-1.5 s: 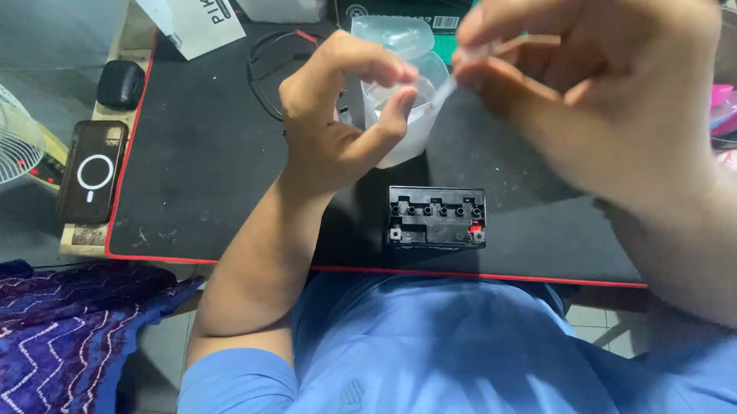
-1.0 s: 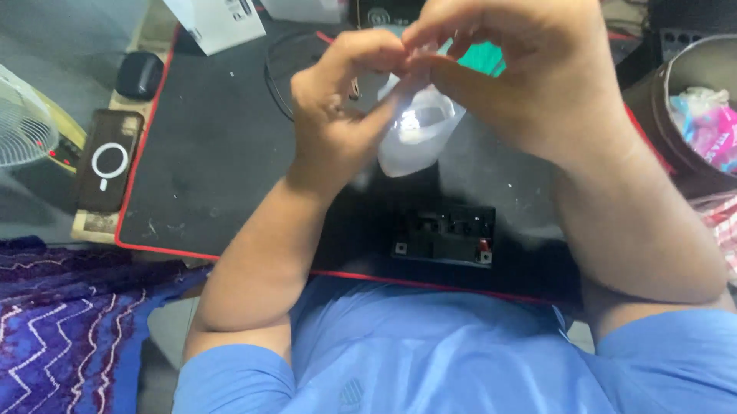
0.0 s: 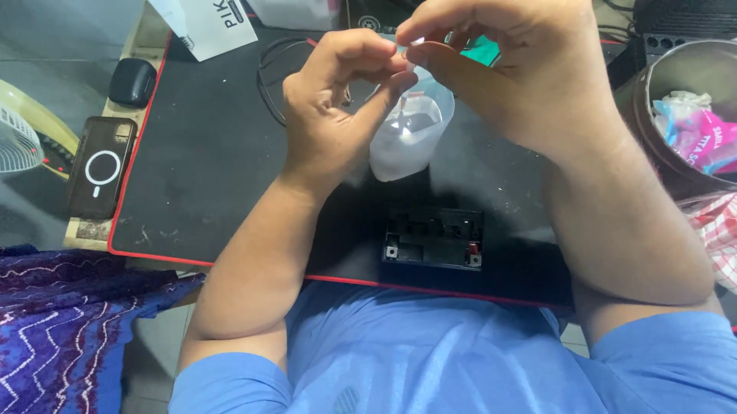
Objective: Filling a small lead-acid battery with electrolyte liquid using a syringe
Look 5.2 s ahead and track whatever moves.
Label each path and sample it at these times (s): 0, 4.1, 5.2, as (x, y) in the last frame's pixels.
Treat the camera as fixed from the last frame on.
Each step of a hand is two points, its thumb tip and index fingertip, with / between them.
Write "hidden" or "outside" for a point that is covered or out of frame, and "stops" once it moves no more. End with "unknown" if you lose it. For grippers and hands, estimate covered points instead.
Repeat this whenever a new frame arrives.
clear plastic syringe: (404, 69) (417, 61) (595, 188)
left hand: (412, 79)/(391, 51) (381, 74)/(388, 46) (374, 82)/(383, 76)

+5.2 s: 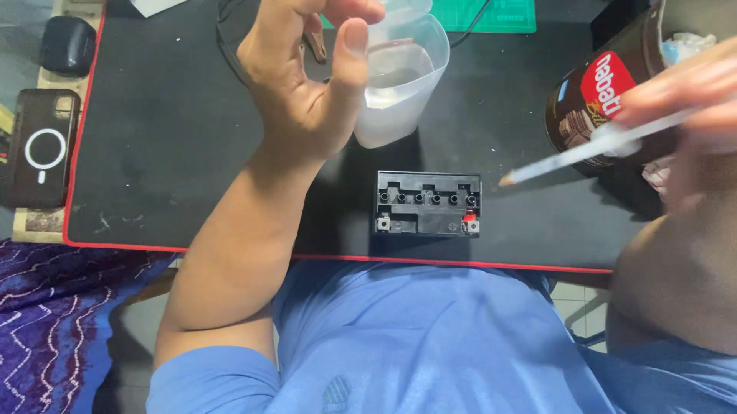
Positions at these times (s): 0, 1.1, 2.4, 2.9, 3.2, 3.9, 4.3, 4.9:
clear plastic syringe: (599, 145) (496, 172) (495, 161) (500, 160) (499, 157) (497, 167) stops
left hand: (350, 25)/(361, 19) (428, 114)/(426, 117) (487, 187)/(483, 176) (485, 190)/(497, 177) (483, 186)/(484, 175) (476, 192)/(489, 184) stops
right hand: (729, 146)/(681, 123) (524, 145)/(551, 145) (504, 161)/(552, 121) (532, 176)/(602, 79) (500, 188)/(547, 86) (493, 175)/(555, 125) stops

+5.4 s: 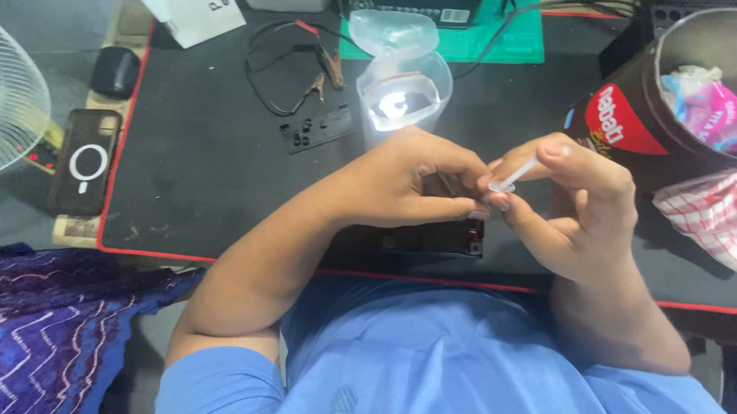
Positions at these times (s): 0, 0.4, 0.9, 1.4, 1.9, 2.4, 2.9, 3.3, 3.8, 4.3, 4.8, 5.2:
clear plastic syringe: (500, 187) (501, 186) (502, 187) (498, 190) (497, 192) (495, 195) (489, 196) (486, 195) (486, 198) (482, 203) (512, 205) (599, 217)
left hand: (483, 209)/(495, 200) (485, 206)/(487, 200) (485, 216)/(491, 199) (484, 209)/(491, 204) (478, 187)/(483, 208) (478, 200)/(490, 207) (478, 192)/(488, 208) (479, 198)/(488, 206) (481, 203)/(483, 210) (479, 203)/(481, 212) (478, 229)/(500, 201) (453, 204)/(472, 176)
right hand: (498, 191)/(550, 155) (497, 192)/(549, 150) (498, 194)/(554, 153) (493, 192)/(544, 159) (490, 198)/(546, 162) (491, 200)/(540, 167) (489, 197)/(528, 170) (489, 195)/(520, 175) (483, 197)/(502, 189) (483, 201)/(489, 193) (533, 198)/(557, 186) (603, 199)/(637, 181)

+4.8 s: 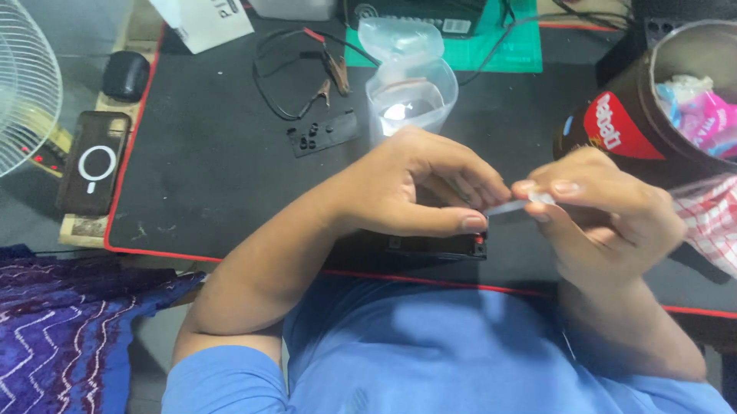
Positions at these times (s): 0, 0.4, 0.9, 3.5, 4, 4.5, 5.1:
clear plastic syringe: (515, 206) (599, 216) (470, 86) (412, 42) stops
left hand: (483, 227)/(504, 202) (460, 202)/(478, 176) (385, 68)/(392, 67) (411, 65)/(389, 29) (414, 67)/(389, 30) (418, 67)/(389, 21) (418, 67)/(387, 23)
right hand: (535, 200)/(559, 188) (603, 200)/(635, 182) (493, 106)/(517, 92) unknown

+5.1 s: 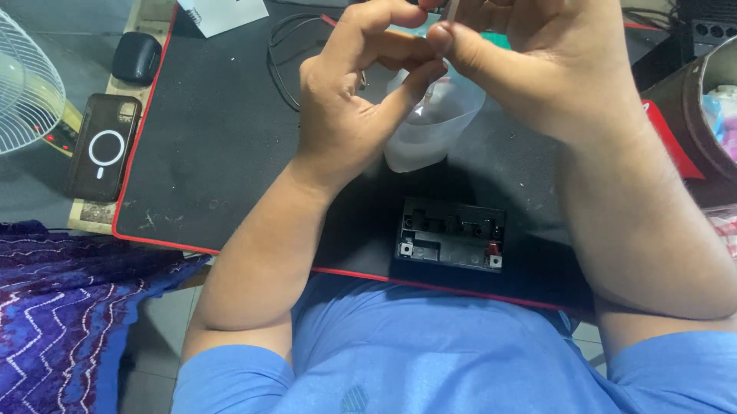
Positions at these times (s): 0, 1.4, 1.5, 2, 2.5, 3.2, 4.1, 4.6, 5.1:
clear plastic syringe: (443, 44) (535, 33) (594, 59) (562, 211) (533, 216) (546, 213) (556, 219) stops
left hand: (447, 69)/(418, 20) (378, 46)/(410, 34) (385, 47)/(413, 36) (388, 49)/(408, 38) (383, 42)/(390, 33) (389, 48)/(382, 50) (392, 49)/(384, 38) (391, 47)/(393, 28) (391, 47)/(396, 27)
right hand: (434, 36)/(439, 13) (614, 11)/(587, 29) (672, 48)/(605, 58) (539, 219)/(656, 194) (523, 223)/(597, 200) (535, 217)/(625, 197) (550, 219)/(628, 205) (549, 220)/(619, 203) (550, 216)/(607, 210)

